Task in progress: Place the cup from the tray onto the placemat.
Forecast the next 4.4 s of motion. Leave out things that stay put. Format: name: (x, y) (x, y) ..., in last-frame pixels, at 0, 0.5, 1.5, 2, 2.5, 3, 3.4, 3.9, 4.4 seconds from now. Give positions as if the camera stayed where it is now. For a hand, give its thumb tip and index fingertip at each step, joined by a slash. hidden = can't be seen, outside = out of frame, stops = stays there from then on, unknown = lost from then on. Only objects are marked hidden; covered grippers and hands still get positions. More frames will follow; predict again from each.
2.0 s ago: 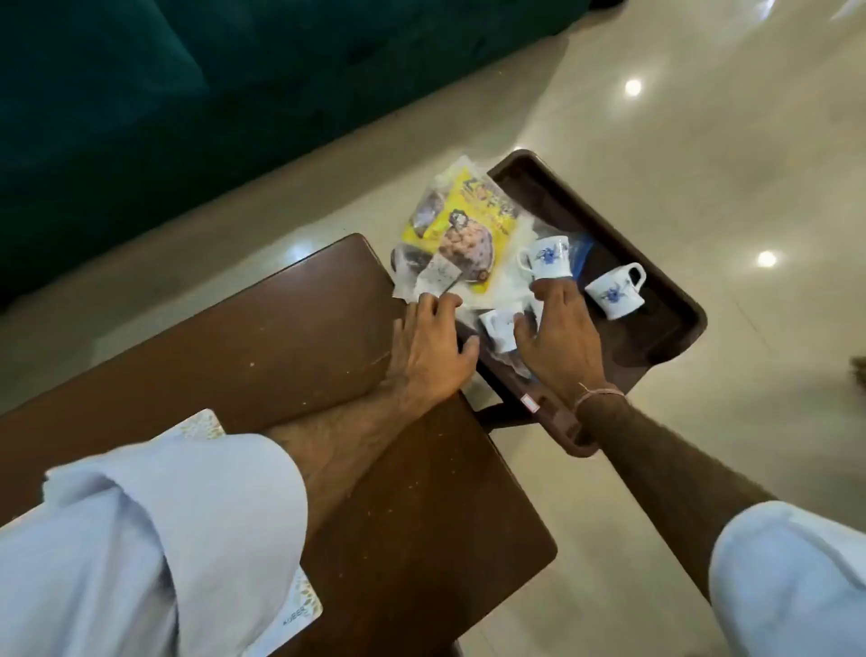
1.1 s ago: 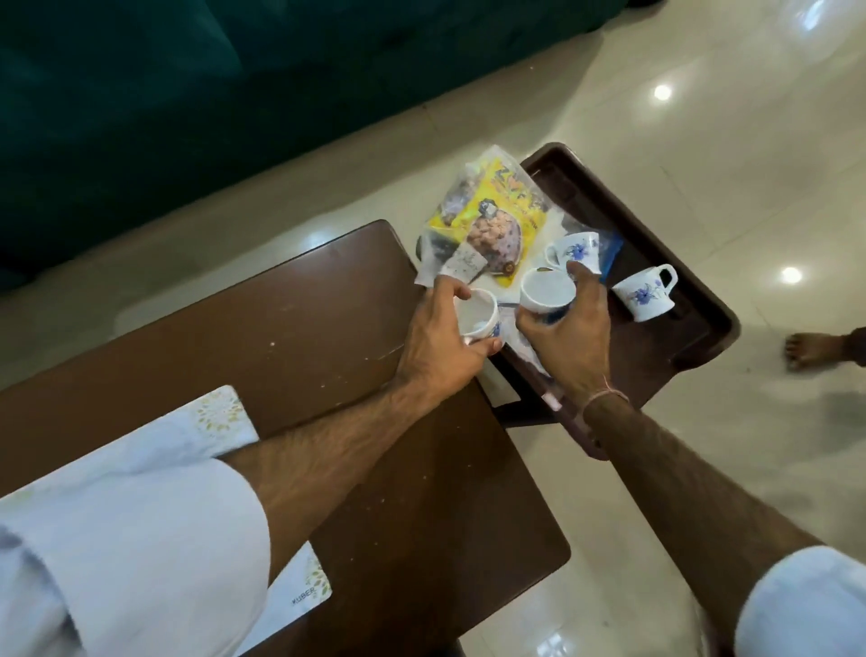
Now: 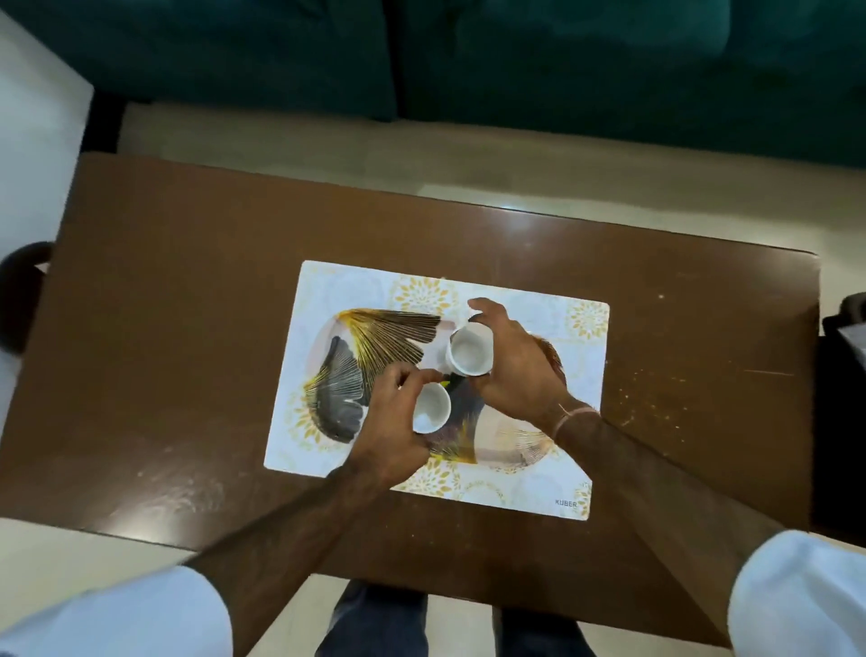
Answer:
white cup with blue flowers: (429, 408) (411, 407) hidden hidden hidden hidden hidden (407, 405) (407, 405)
white cup with blue flowers: (471, 350) (415, 355) stops
white cup with blue flowers: outside outside outside outside outside outside outside (595, 342) (505, 415)
white cup with blue flowers: outside outside outside outside outside outside outside (685, 322) (529, 349)
left hand: (438, 441)/(439, 377) (390, 433)/(392, 388) (602, 333)/(599, 273) outside outside outside outside (632, 371)/(598, 316) (547, 426)/(488, 401)
right hand: (466, 380)/(470, 305) (434, 375)/(391, 337) (647, 346)/(672, 294) outside outside outside outside (655, 344)/(708, 297) (500, 373)/(535, 333)

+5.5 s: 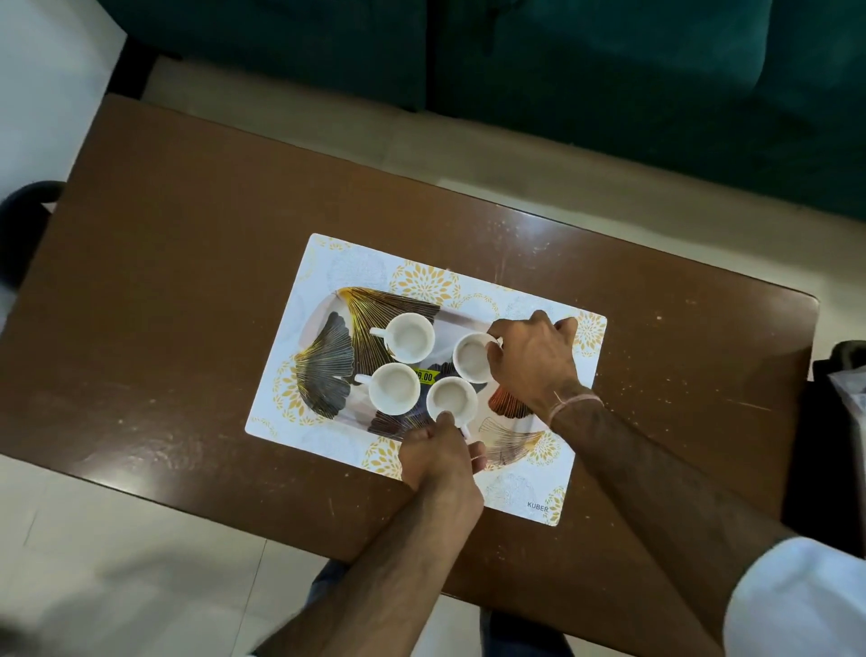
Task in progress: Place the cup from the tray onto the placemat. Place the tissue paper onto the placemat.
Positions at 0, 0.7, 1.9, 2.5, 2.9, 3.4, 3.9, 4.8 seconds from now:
white cup with blue flowers: (475, 358) (460, 344) (459, 352) stops
left hand: (440, 414)/(447, 425) (424, 410)/(402, 398) (405, 377)/(420, 352) (399, 364)/(411, 332) (389, 315)/(396, 307) (500, 306)/(501, 288) (796, 391)/(795, 384) outside
right hand: (491, 341)/(495, 335) (468, 341)/(481, 311) (448, 385)/(449, 365) (455, 391)/(453, 365) (456, 396)/(447, 363) (527, 336)/(540, 313) (828, 406)/(835, 397) outside

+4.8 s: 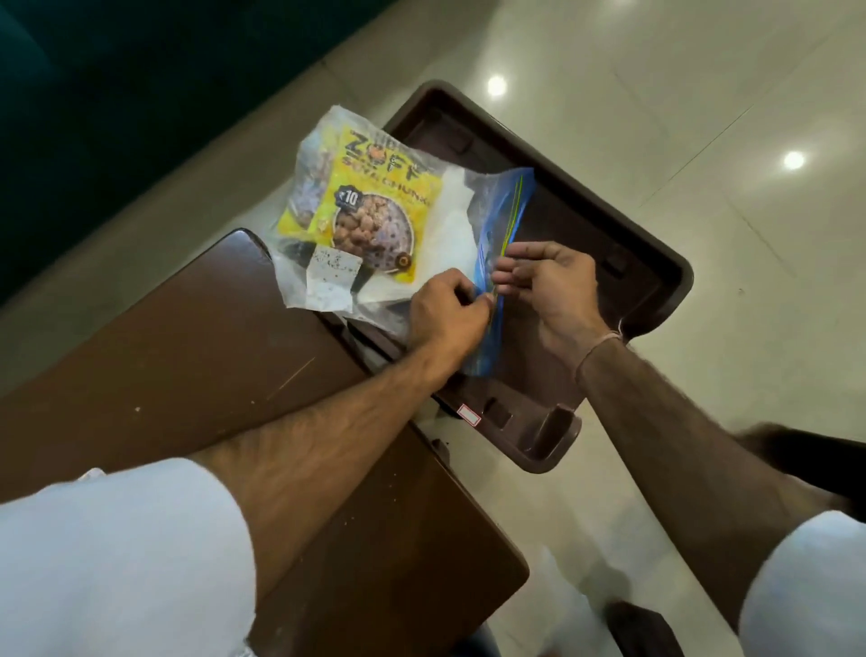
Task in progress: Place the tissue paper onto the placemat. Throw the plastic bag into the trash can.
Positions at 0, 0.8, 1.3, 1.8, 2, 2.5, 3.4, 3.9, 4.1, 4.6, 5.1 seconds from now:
white folded tissue paper: (444, 237) (505, 302) (481, 350) (206, 602) (179, 653) outside outside outside stops
clear zip bag with blue seal: (403, 233) (384, 228) (408, 243) (408, 243) (408, 243) (408, 243) (408, 243) (408, 243) (408, 243) (408, 243) (403, 233)
left hand: (486, 294)/(473, 304) (426, 266)/(421, 276) (433, 391)/(404, 363) (164, 628)/(127, 633) outside outside outside outside (101, 642)/(90, 596) (252, 435)/(247, 404) (492, 353)/(468, 299)
right hand: (518, 279)/(508, 256) (508, 291)/(509, 269) (473, 342)/(484, 280) (170, 620)/(175, 576) outside/(157, 622) outside/(73, 642) outside/(102, 636) outside/(48, 605) (63, 581)/(76, 537) (276, 376)/(284, 361) (512, 304)/(544, 289)

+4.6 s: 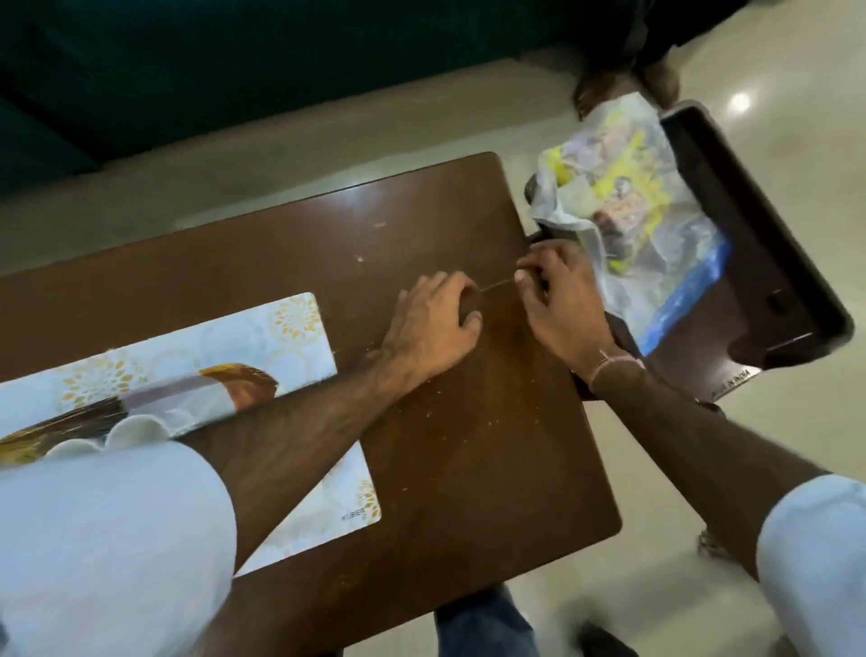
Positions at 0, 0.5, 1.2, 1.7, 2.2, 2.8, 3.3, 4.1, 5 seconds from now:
clear zip bag with blue seal: (632, 224) (622, 209) (615, 216) (610, 220) (586, 219) (602, 203) (584, 193) (434, 259) outside
yellow Zoff snack bag: (625, 210) (625, 210) (625, 210) (622, 237) (619, 256) (710, 362) (710, 362) (710, 362) hidden
yellow Zoff snack bag: (582, 160) (582, 160) (582, 160) (594, 182) (607, 205) (708, 273) (708, 273) (708, 273) hidden
left hand: (479, 311)/(473, 288) (697, 323)/(686, 275) unknown
right hand: (523, 271)/(522, 264) (697, 299)/(721, 299) unknown

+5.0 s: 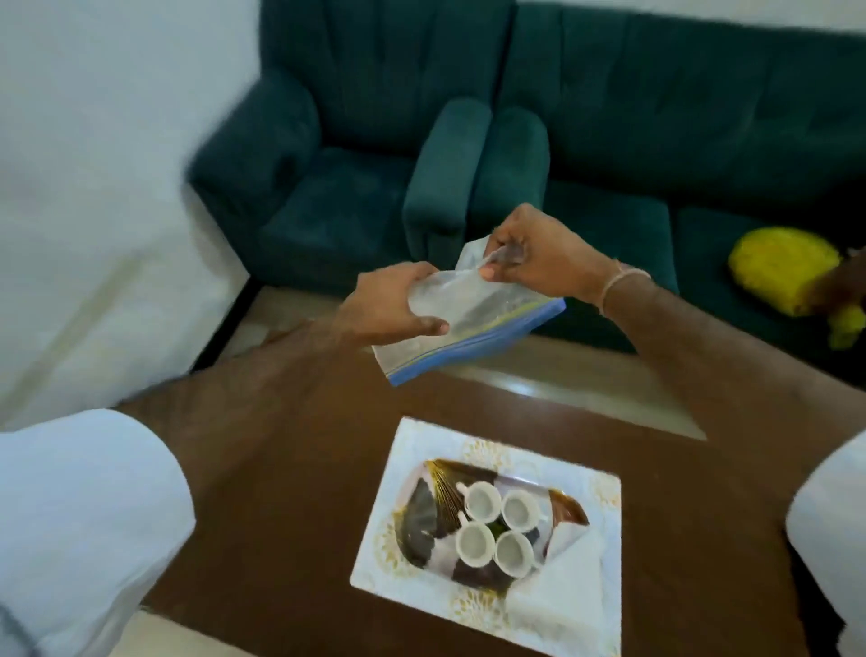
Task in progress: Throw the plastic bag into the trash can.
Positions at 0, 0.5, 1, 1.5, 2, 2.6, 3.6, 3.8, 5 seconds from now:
clear zip bag with blue seal: (467, 314) outside outside outside outside (178, 432) (155, 426) (155, 426) hidden
left hand: (451, 325)/(440, 283) outside outside outside outside (117, 488)/(122, 487) (132, 443)/(128, 436) (123, 413)/(103, 395) (584, 502)/(586, 464)
right hand: (485, 277)/(493, 273) outside outside outside outside (178, 417)/(177, 414) (151, 423)/(158, 395) (135, 406)/(145, 381) (621, 503)/(631, 495)

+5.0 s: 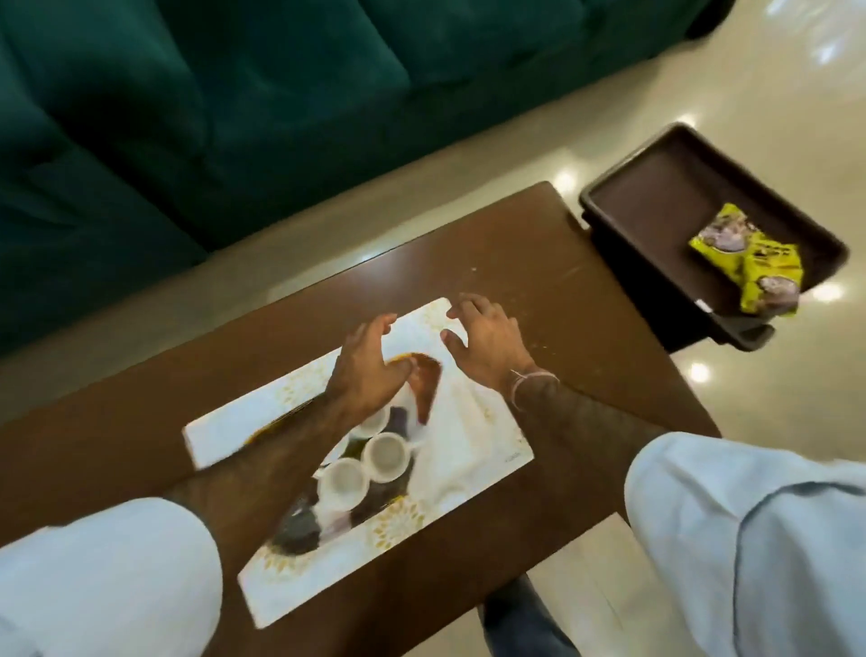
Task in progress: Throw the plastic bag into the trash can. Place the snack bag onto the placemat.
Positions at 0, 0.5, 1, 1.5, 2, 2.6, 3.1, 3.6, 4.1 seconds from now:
yellow Zoff snack bag: (771, 278) (771, 278) (764, 277) (761, 283) (737, 241) (469, 330) (445, 407) (434, 413) (420, 415)
yellow Zoff snack bag: (727, 240) (727, 240) (739, 235) (742, 228) (643, 192) (275, 344) (240, 509) (280, 503) (283, 503)
left hand: (412, 361)/(394, 319) (636, 264)/(629, 240) (743, 246)/(714, 229) (740, 249)/(727, 236) (640, 225)/(625, 200) (268, 349)/(279, 331) (243, 518)/(245, 509) (283, 505)/(277, 525) (299, 507)/(274, 460)
right hand: (446, 331)/(453, 314) (687, 254)/(694, 252) (769, 267)/(805, 264) (769, 264)/(783, 273) (753, 219)/(733, 217) (470, 309)/(460, 307) (438, 382)/(462, 371) (426, 395)/(450, 388) (412, 414)/(404, 375)

